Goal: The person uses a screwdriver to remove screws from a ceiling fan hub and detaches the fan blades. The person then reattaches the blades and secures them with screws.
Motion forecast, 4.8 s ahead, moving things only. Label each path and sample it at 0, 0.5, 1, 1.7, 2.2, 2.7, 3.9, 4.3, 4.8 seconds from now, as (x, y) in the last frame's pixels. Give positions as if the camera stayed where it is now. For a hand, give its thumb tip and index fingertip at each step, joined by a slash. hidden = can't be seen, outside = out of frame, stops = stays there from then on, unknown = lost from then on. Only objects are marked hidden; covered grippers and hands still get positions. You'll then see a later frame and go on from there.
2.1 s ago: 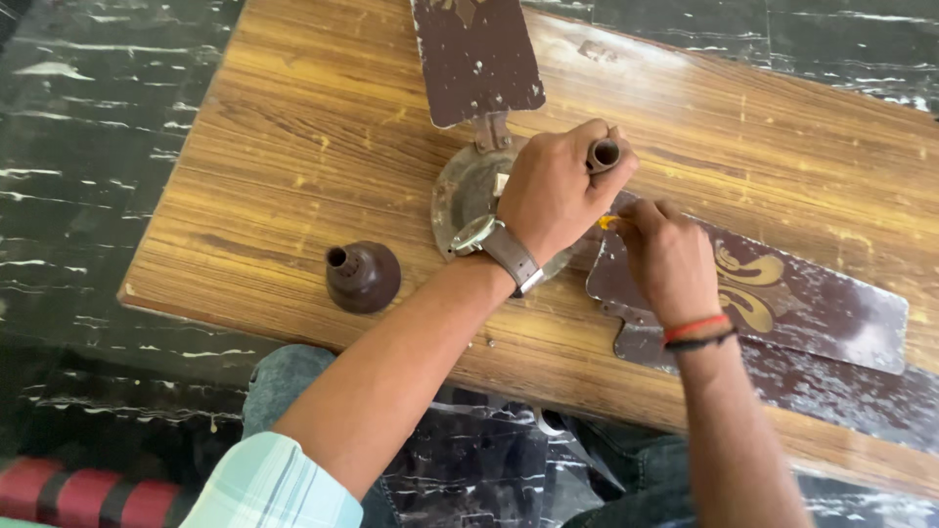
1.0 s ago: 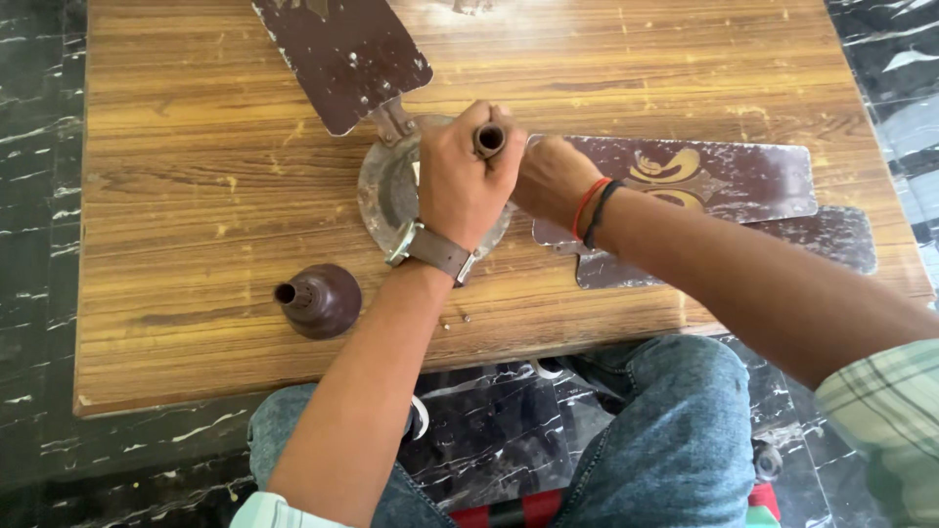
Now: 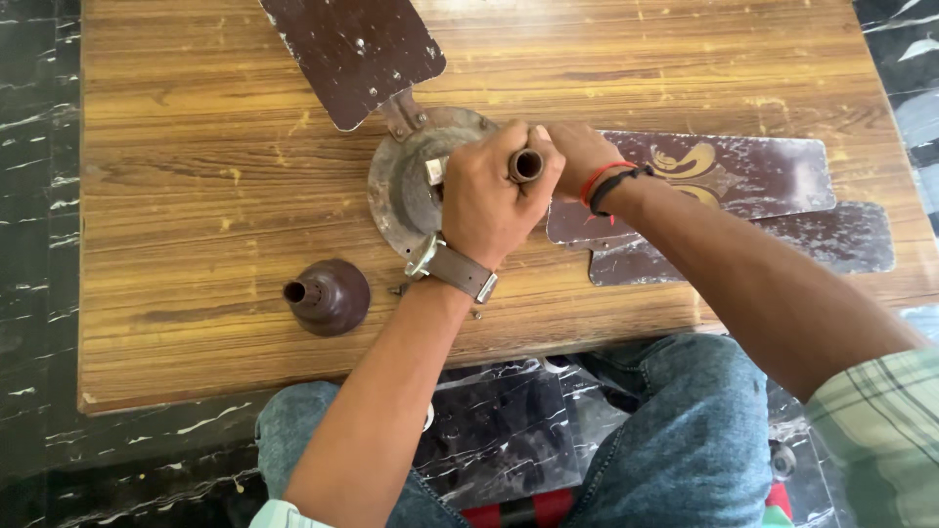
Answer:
ceiling fan hub with downrod and two blades: (445, 183) (439, 180) (446, 175) (445, 174) (437, 182) (439, 187) (459, 186) (486, 200) (505, 215)
yellow screwdriver: hidden hidden hidden hidden hidden hidden hidden (550, 216) (509, 314)
left hand: (549, 130)/(525, 164) (542, 133)/(519, 160) (537, 138)/(515, 169) (535, 134)/(511, 167) (527, 134)/(506, 169) (525, 130)/(513, 155) (538, 130)/(517, 165) (541, 126)/(534, 156) (541, 89)/(523, 131)
right hand: (534, 166)/(548, 165) (521, 175)/(532, 166) (518, 174)/(527, 172) (522, 174)/(537, 165) (521, 175)/(523, 174) (516, 166)/(522, 162) (528, 159)/(536, 154) (543, 222)/(544, 208) (506, 330)/(500, 313)

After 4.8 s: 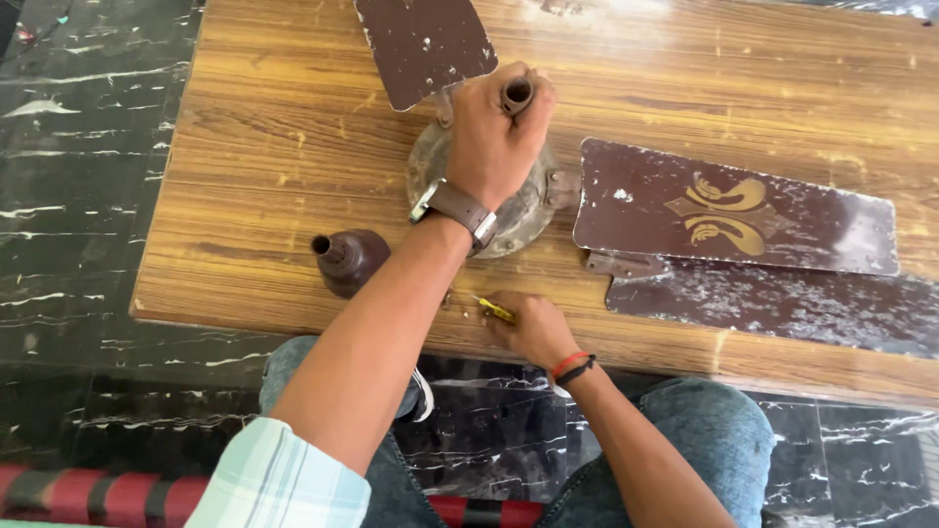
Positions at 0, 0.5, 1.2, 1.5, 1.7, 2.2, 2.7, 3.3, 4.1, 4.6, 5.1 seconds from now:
ceiling fan hub with downrod and two blades: (481, 183) (482, 190) (477, 215) (477, 215) (477, 215) (477, 215) (477, 215) (499, 223) (502, 232) stops
yellow screwdriver: (494, 308) (529, 267) (538, 274) (541, 284) (629, 272) (694, 264) (768, 309) (623, 336) (696, 325) (711, 320) (746, 317)
brown cone-shaped fan canopy: (349, 261) (349, 261) (349, 261) (349, 261) (352, 268) (548, 354) (617, 401) (617, 401) (637, 358) (654, 355) (678, 346)
worn speckled brown fan blade: (770, 304) (770, 304) (770, 304) (770, 304) (770, 304) (781, 264) (768, 271) (763, 251) stops
left hand: (547, 78)/(526, 118) (524, 37)/(513, 77) (474, 139)/(445, 100) (359, 258)/(314, 214) (344, 275)/(315, 248) (555, 367)/(545, 334) (629, 324)/(618, 257) (505, 42)/(504, 35) (513, 103)/(514, 68) (541, 115)/(511, 86) (552, 94)/(495, 64)
right hand: (488, 323)/(486, 305) (512, 276)/(529, 274) (529, 280)/(534, 271) (537, 294)/(545, 275) (610, 277)/(632, 261) (677, 263)/(690, 254) (739, 293)/(724, 287) (608, 335)/(617, 321) (658, 334)/(681, 320) (678, 326)/(703, 310) (707, 320)/(732, 303)

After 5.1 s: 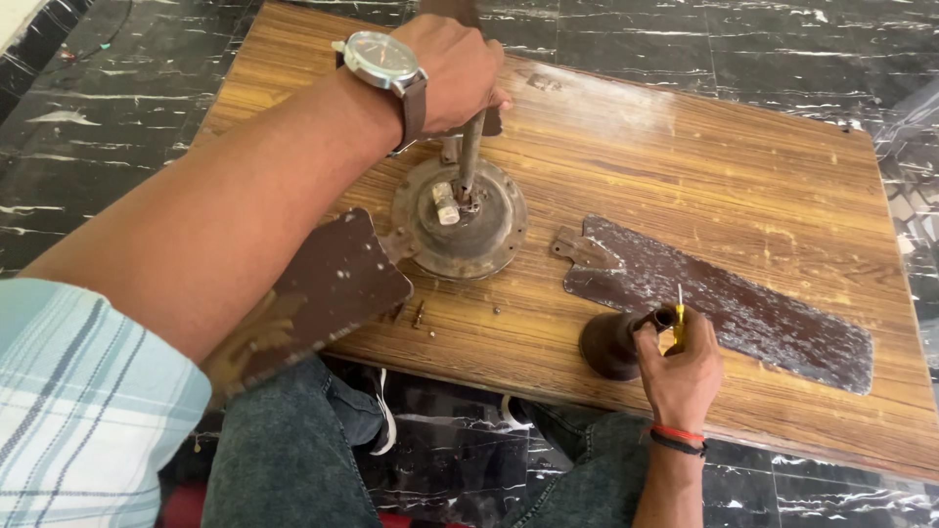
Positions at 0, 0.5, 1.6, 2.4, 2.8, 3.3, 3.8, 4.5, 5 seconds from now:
ceiling fan hub with downrod and two blades: (459, 216) (456, 209) (425, 183) (419, 181) (425, 183) (425, 182) (420, 180) (420, 187) (426, 187)
yellow screwdriver: (679, 320) (708, 311) (533, 259) (543, 247) (561, 240) (567, 254) (543, 244) (519, 229) (518, 223)
brown cone-shaped fan canopy: (619, 343) (616, 329) (584, 312) stops
worn speckled brown fan blade: (714, 302) (714, 302) (714, 302) (714, 302) (719, 305) (722, 311) (687, 301) (673, 301) (682, 303)
left hand: (506, 97)/(466, 75) (503, 81)/(472, 77) (536, 94)/(513, 113) (524, 97)/(497, 117) (529, 100)/(503, 118) (531, 100)/(506, 119) (532, 101)/(507, 115) (541, 115)/(513, 130) (542, 117)/(517, 134)
right hand: (646, 322)/(668, 308) (667, 308)/(696, 286) (530, 266)/(530, 266) (543, 249)/(549, 238) (560, 242)/(578, 234) (583, 250)/(583, 252) (560, 237)/(561, 238) (527, 229)/(527, 214) (526, 227)/(533, 211)

